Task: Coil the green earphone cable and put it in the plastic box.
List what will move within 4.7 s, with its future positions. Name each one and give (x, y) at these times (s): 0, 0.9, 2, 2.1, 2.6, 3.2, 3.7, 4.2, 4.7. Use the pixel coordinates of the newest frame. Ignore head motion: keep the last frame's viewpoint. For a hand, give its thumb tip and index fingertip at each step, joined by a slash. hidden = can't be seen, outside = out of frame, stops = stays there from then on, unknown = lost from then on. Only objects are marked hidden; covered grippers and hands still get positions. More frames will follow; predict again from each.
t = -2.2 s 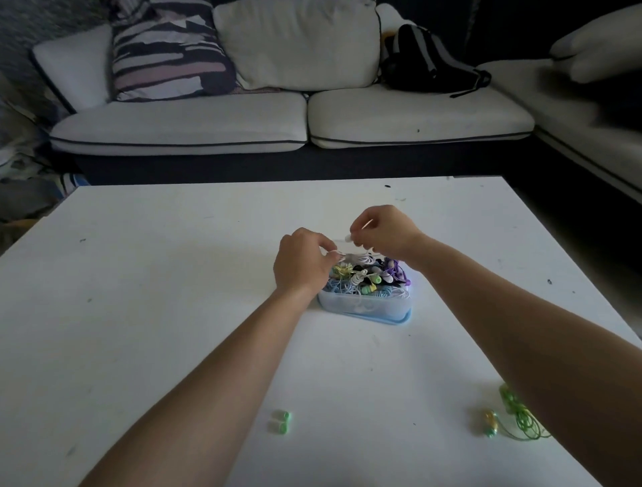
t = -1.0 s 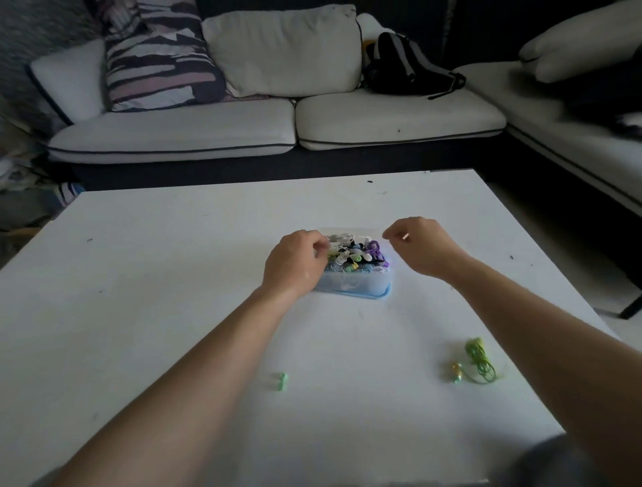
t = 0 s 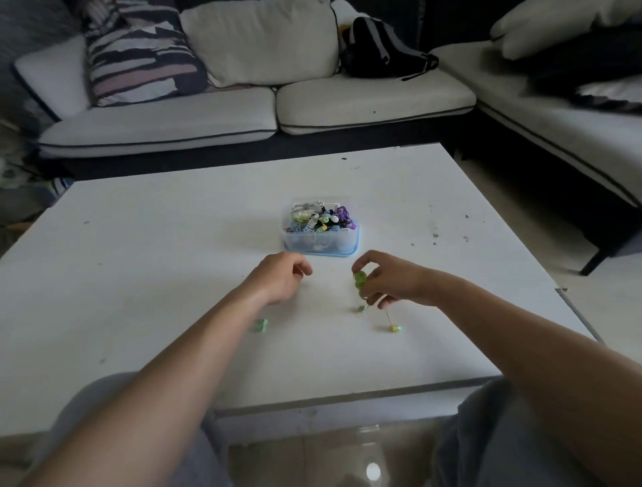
green earphones: (364, 288) (329, 282) (325, 273) (324, 270) (319, 269) (321, 272) stops
small green ear tip: (264, 322) hidden (278, 248) (280, 245) (283, 243) (285, 243) (287, 246) (290, 245) (292, 248)
left hand: (296, 273)/(311, 275) (265, 320)/(264, 315) (274, 255)/(279, 242) (275, 251)/(279, 237) (279, 249)/(278, 235) (281, 247)/(282, 236) (283, 250)/(286, 239) stops
right hand: (363, 293)/(356, 276) (329, 280)/(321, 266) (300, 235)/(299, 238) (300, 230)/(299, 235) (295, 240)/(290, 240) (295, 241)/(291, 243) (297, 242)/(294, 244) stops

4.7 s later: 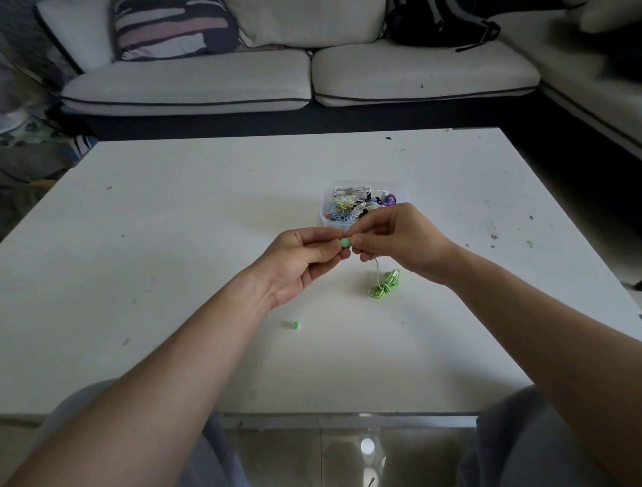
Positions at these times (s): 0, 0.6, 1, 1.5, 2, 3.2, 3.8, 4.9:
green earphones: (383, 281) (384, 281) (383, 282) (383, 284) (389, 284) (395, 298) (385, 285) (367, 267)
small green ear tip: (295, 324) (295, 324) (295, 324) (295, 324) hidden hidden hidden (344, 236)
left hand: (340, 247)/(345, 234) (339, 241)/(343, 228) (338, 237)/(344, 227) (337, 253)/(336, 258) (292, 332)/(306, 321) (326, 273)/(334, 271) (342, 270)/(346, 260) (339, 247)/(343, 229)
right hand: (354, 240)/(350, 241) (353, 236)/(350, 236) (355, 235)/(350, 236) (361, 249)/(360, 246) (407, 261)/(398, 270) (386, 274)/(401, 280) (375, 250)/(361, 256) (359, 235)/(354, 236)

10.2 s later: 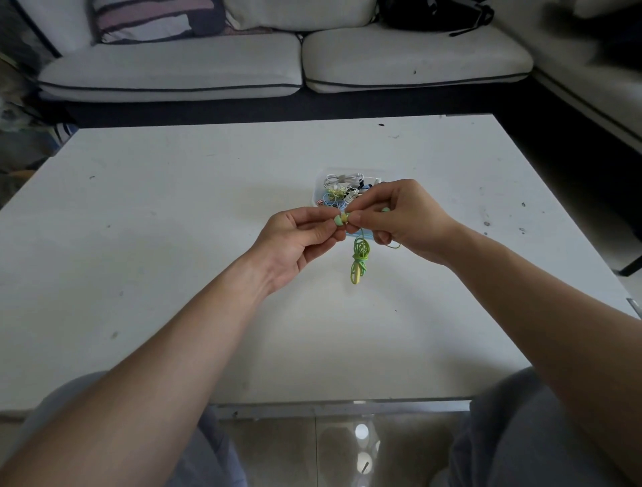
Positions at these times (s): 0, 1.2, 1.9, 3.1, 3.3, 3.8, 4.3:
green earphones: (359, 255) (360, 260) (358, 256) (357, 216) (349, 194) (353, 173) (372, 157)
left hand: (334, 228)/(339, 215) (338, 233)/(341, 225) (337, 227)/(341, 216) (348, 228)/(346, 222) (343, 205)/(337, 199) (345, 177)/(342, 167) (359, 155)/(364, 146)
right hand: (352, 219)/(352, 218) (350, 228)/(350, 228) (354, 221)/(349, 221) (379, 183)/(376, 188) (383, 182)/(380, 187) (385, 177)/(380, 183) (413, 165)/(402, 173)

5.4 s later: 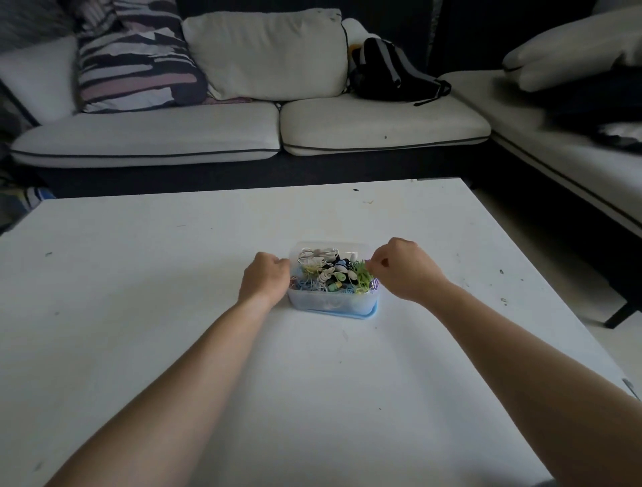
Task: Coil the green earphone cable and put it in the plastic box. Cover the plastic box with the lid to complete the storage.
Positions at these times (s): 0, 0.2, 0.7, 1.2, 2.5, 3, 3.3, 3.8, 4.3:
clear plastic box: (334, 282) (334, 282) (285, 268) (271, 289) (302, 326) stops
blue plastic lid: (343, 314) (343, 314) (335, 292) (342, 287) (299, 264) (311, 283) (309, 286) stops
left hand: (283, 263)/(284, 276) (291, 273)/(290, 286) (240, 270)/(241, 275) (225, 286)/(227, 289) (255, 276)/(257, 286) (268, 286)/(261, 281) (265, 292)/(261, 287) (265, 295)/(262, 289) (260, 295)/(264, 291)
right hand: (370, 263)/(376, 278) (394, 259)/(385, 262) (379, 301)/(384, 300) (387, 290)/(387, 297) (353, 258)/(343, 249) (371, 274)/(344, 271) (354, 284)/(341, 277) (348, 302)/(343, 280) (342, 328)/(339, 286)

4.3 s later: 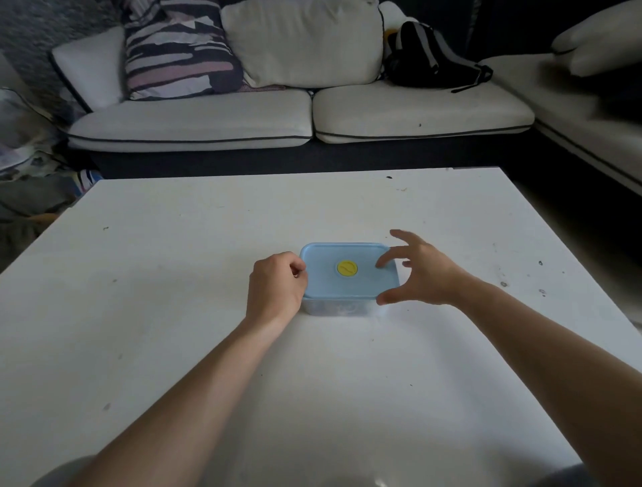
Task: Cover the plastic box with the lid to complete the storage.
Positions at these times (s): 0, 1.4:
left hand: (299, 272)/(303, 268) (319, 267)/(316, 255)
right hand: (378, 306)/(375, 267) (375, 272)/(376, 243)

